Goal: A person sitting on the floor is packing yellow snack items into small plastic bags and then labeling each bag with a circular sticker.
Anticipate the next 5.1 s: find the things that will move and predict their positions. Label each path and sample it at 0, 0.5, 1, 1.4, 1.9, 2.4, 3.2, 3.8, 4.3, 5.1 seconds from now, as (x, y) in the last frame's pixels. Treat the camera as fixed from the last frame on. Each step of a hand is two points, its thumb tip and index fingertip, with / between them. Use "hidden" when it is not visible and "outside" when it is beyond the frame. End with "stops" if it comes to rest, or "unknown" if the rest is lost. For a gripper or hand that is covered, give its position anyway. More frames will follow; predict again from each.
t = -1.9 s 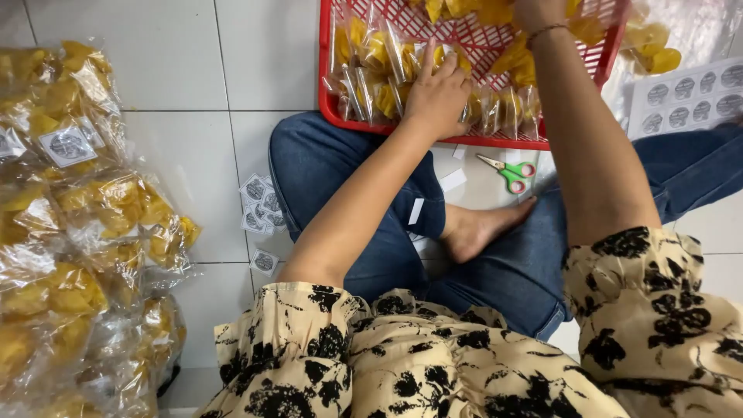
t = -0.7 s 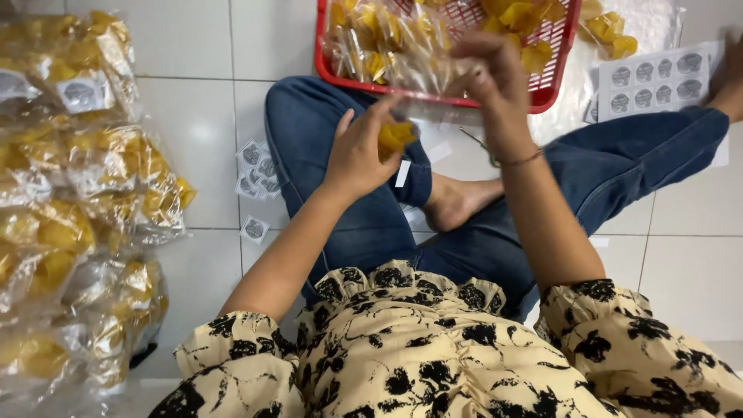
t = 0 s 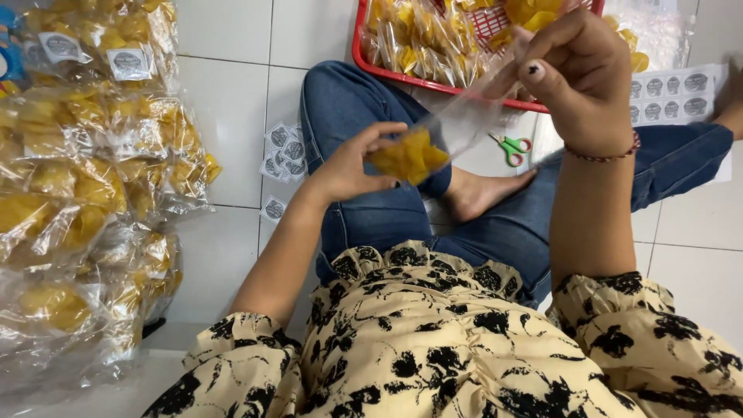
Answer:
small clear bag of yellow chips: (443, 131) (444, 132) (416, 131) (419, 155) (435, 153) (442, 171) (425, 133) (415, 143) (416, 149) (418, 155)
square white label with round logo: hidden hidden hidden hidden hidden (282, 131) (411, 133) (501, 111) (455, 154) (429, 154)
left hand: (396, 191)/(404, 128) (439, 157)/(409, 105) (402, 162)/(380, 123) (397, 188)/(387, 129) (299, 153)/(280, 143) (279, 136)/(280, 126) (428, 186)/(386, 123) (391, 164)/(371, 124) (378, 156)/(370, 119) (387, 159)/(382, 127)
right hand: (526, 77)/(538, 62) (500, 99)/(514, 106) (461, 156)/(490, 90) (434, 144)/(434, 121) (457, 150)/(463, 126) (440, 168)/(435, 164) (428, 135)/(419, 130) (525, 108)/(540, 94) (519, 172)/(480, 147) (470, 189)/(452, 150)

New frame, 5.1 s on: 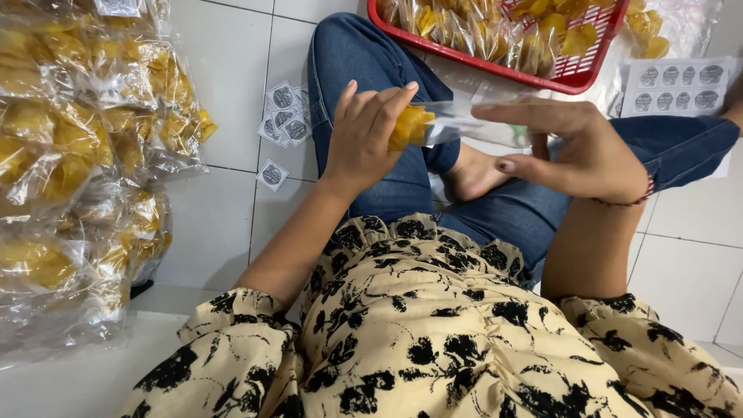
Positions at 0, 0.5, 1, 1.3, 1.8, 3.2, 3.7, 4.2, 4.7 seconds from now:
small clear bag of yellow chips: (447, 123) (448, 113) (454, 111) (448, 111) (448, 108) (448, 115) stops
square white label with round logo: (460, 123) (465, 115) (475, 108) (465, 110) (472, 108) (465, 116) (462, 117) (462, 127) (471, 116)
left hand: (407, 126)/(409, 87) (418, 140)/(373, 58) (393, 116)/(378, 64) (398, 119)/(368, 55) (413, 131)/(362, 40) (407, 117)/(402, 83) (403, 112)/(400, 83) (405, 115)/(401, 89) (410, 116)/(406, 89)
right hand: (506, 165)/(492, 118) (503, 117)/(494, 103) (513, 136)/(507, 108) (503, 123)/(498, 110) (496, 114)/(498, 104) (484, 124)/(499, 113) (490, 108)/(495, 104) (486, 132)/(490, 116) (503, 123)/(492, 84)

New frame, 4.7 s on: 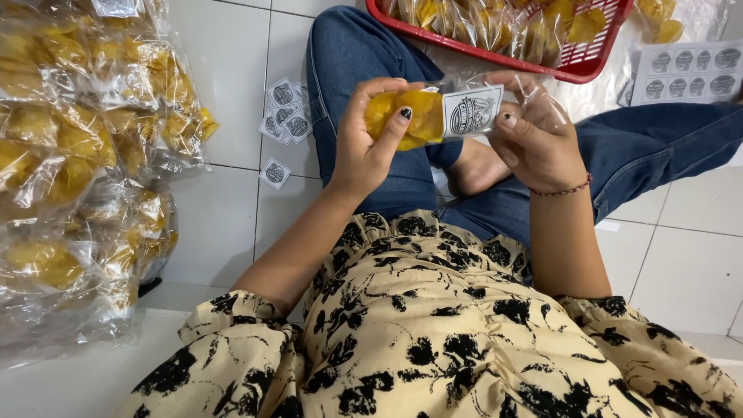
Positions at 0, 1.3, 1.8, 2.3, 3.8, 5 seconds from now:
small clear bag of yellow chips: (447, 114) (453, 114) (452, 114) (456, 114) (484, 158) (499, 103)
square white label with round logo: (471, 113) (456, 114) (448, 117) (451, 115) (462, 139) hidden
left hand: (407, 114)/(403, 86) (372, 112)/(396, 75) (386, 116)/(408, 77) (387, 114)/(408, 73) (420, 119)/(427, 115) (481, 132)/(492, 76)
right hand: (504, 119)/(493, 78) (484, 119)/(491, 98) (485, 119)/(492, 99) (485, 119)/(499, 100) (516, 145)/(503, 141) (515, 112)/(518, 87)

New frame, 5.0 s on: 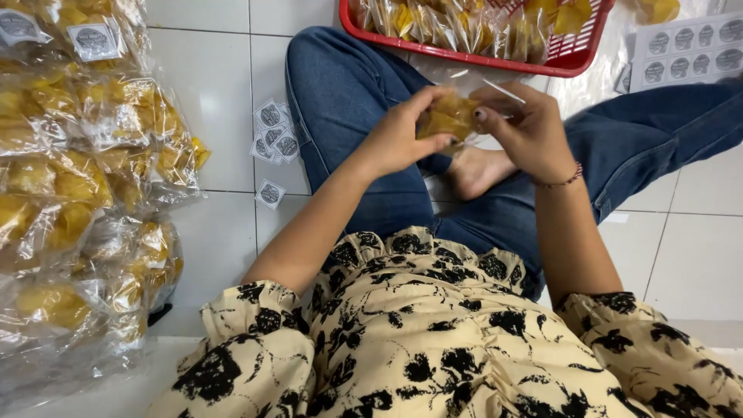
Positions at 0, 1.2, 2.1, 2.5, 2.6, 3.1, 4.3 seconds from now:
small clear bag of yellow chips: (455, 116) outside outside outside stops
small clear bag of yellow chips: hidden hidden outside outside outside outside (467, 138)
left hand: (447, 143)/(451, 87) outside outside outside outside outside (413, 151)/(414, 115)
right hand: (477, 120)/(477, 96) outside outside outside outside outside (541, 105)/(546, 104)

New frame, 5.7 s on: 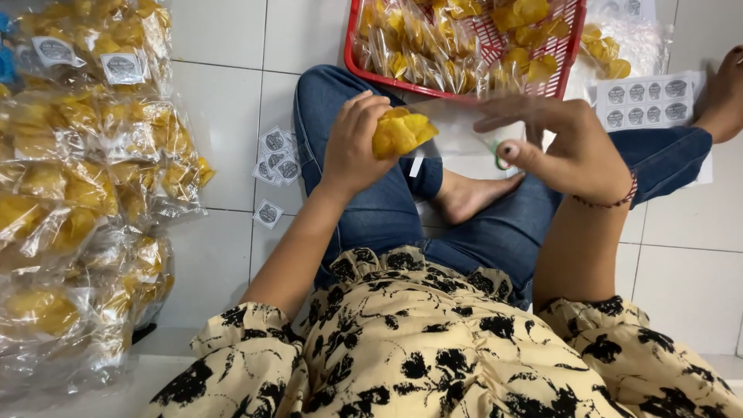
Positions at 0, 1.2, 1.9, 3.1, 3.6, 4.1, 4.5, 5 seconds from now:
small clear bag of yellow chips: (435, 128) (506, 156) (484, 179) (427, 117) (431, 135) (429, 135) (435, 140) (425, 122)
square white label with round logo: hidden (285, 165) (305, 102) (459, 85) (513, 106) (480, 130) (449, 138) (455, 120)
left hand: (405, 144)/(390, 109) (291, 176)/(275, 160) (288, 120)/(285, 108) (407, 147)/(384, 103) (396, 170)/(384, 119) (386, 162)/(381, 109) (389, 162)/(390, 111) (381, 143)/(343, 84)
right hand: (504, 149)/(504, 146) (548, 156)/(532, 149) (497, 182)/(491, 172) (457, 117)/(459, 106) (525, 107)/(556, 65) (512, 150)/(490, 145) (463, 165)/(462, 138) (490, 119)/(485, 106)

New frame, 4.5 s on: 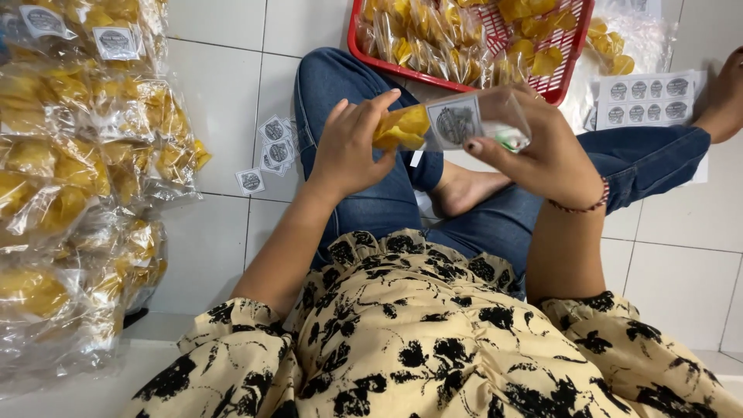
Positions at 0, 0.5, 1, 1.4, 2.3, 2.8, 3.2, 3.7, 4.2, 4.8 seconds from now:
small clear bag of yellow chips: (441, 123) (431, 104) (433, 114) (427, 115) (426, 119) (422, 121) (421, 122) (415, 124) (420, 126) (426, 127)
square white label with round logo: (455, 122) (462, 103) (458, 116) (450, 112) (439, 118) (434, 120) (440, 120) (427, 123) (432, 126) (431, 127)
left hand: (391, 147)/(395, 92) (384, 126)/(346, 62) (397, 120)/(379, 96) (400, 123)/(381, 109) (399, 117)/(391, 106) (402, 119)/(387, 111) (400, 121)/(390, 114) (395, 115)/(390, 108) (405, 125)/(399, 108) (389, 118)/(409, 106)
right hand: (470, 149)/(470, 121) (498, 104)/(494, 90) (473, 118)/(480, 106) (468, 118)/(469, 105) (458, 113)/(458, 112) (455, 115)/(462, 105) (447, 119)/(458, 112) (440, 127)/(447, 105) (445, 128)/(450, 101) (450, 130)/(462, 98)

